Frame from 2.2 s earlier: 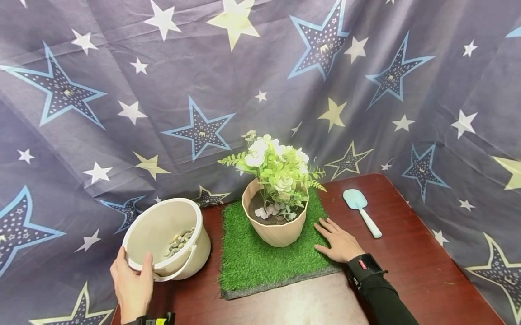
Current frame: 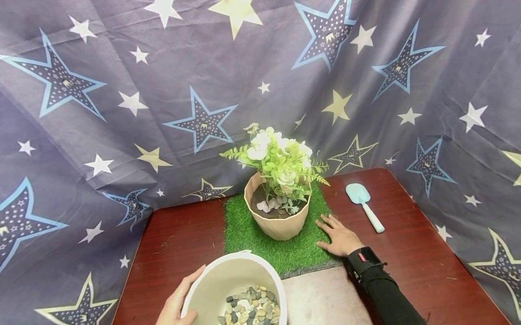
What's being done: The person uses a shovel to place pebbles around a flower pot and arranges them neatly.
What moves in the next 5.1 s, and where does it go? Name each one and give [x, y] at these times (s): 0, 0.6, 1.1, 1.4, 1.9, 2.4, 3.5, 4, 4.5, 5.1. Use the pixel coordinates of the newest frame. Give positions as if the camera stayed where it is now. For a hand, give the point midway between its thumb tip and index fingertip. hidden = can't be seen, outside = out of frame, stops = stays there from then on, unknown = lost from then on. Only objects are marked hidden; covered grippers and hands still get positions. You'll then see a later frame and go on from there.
cream plastic bucket: [234, 296] [292, 291] [297, 290] stops
light blue shovel: [361, 200] [361, 200] [361, 200] [361, 200] [361, 200] [361, 198] [357, 197] [352, 195] [324, 230] [309, 260]
left hand: [192, 288] [243, 270] [248, 268] stops

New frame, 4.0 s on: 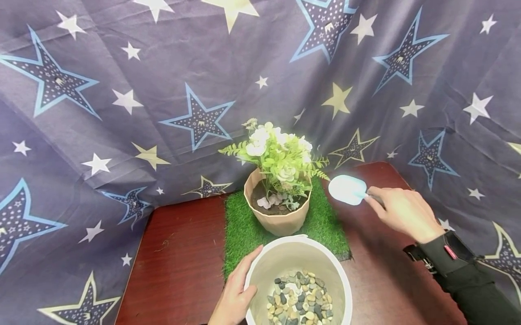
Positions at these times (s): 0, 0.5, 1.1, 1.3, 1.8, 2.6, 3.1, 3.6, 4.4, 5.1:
light blue shovel: [353, 191] [325, 227] [310, 258] [308, 261] [303, 271] [302, 281] [302, 287] [296, 286] [291, 289] [287, 290]
right hand: [359, 202] [338, 233] [323, 253] [321, 254] [309, 264] [289, 264] [290, 263] [293, 267] [292, 276] [289, 282]

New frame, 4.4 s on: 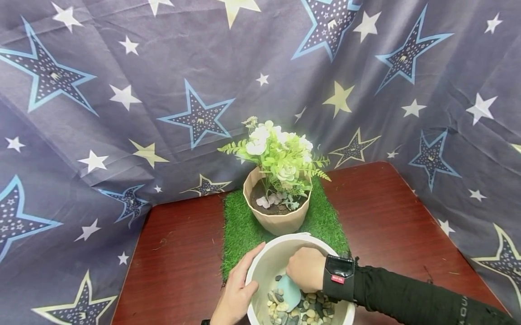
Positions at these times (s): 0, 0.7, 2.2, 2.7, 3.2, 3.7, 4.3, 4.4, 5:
light blue shovel: [290, 290] [286, 290] [283, 295] [281, 293] [280, 291] [280, 296] [285, 300] [286, 301] [296, 280]
scoopful of pebbles: hidden hidden hidden [268, 299] [267, 300] [266, 305] [265, 309] [265, 309] [274, 283]
right hand: [291, 276] [288, 282] [284, 288] [284, 284] [284, 285] [285, 290] [291, 296] [293, 296] [308, 278]

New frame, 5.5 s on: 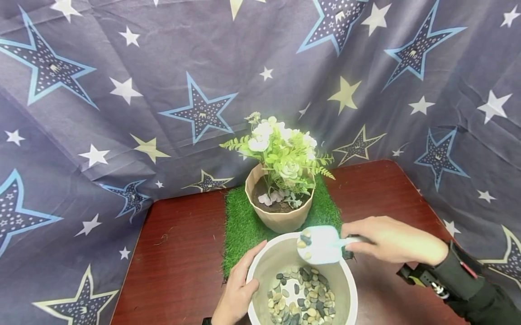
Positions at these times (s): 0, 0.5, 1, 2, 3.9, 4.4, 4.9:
light blue shovel: [327, 244] [347, 215] [344, 204] [337, 199] [331, 190] [327, 190] [324, 190]
scoopful of pebbles: [305, 244] [328, 213] [330, 201] [325, 197] [320, 197] stops
right hand: [337, 247] [351, 220] [346, 209] [337, 201] [334, 186] [324, 179] [321, 178]

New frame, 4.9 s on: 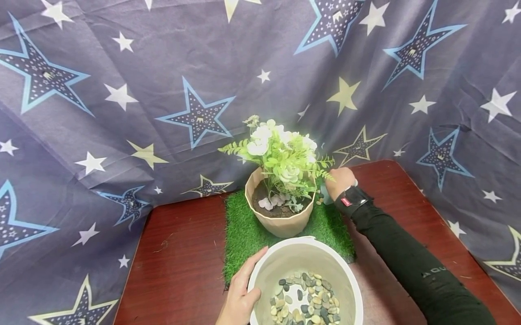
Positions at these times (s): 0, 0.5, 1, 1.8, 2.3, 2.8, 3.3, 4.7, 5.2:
light blue shovel: [326, 192] [324, 192] [322, 188] [327, 184] [321, 188] [335, 189] [331, 193] [344, 219] [300, 270]
right hand: [322, 181] [320, 182] [322, 183] [326, 180] [319, 186] [334, 186] [329, 189] [354, 225] [307, 262]

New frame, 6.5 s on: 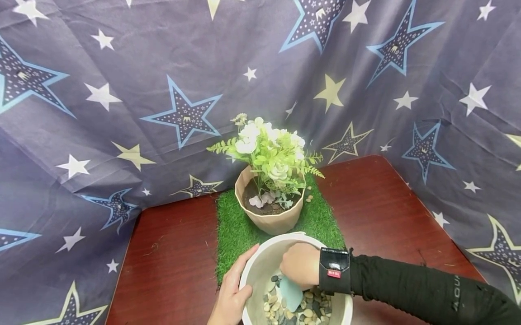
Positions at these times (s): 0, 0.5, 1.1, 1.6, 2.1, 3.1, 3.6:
light blue shovel: [290, 290] [284, 295] [285, 300] [283, 303] stops
right hand: [288, 274] [285, 281] [287, 291] [284, 292] [280, 289] [281, 288] [284, 290]

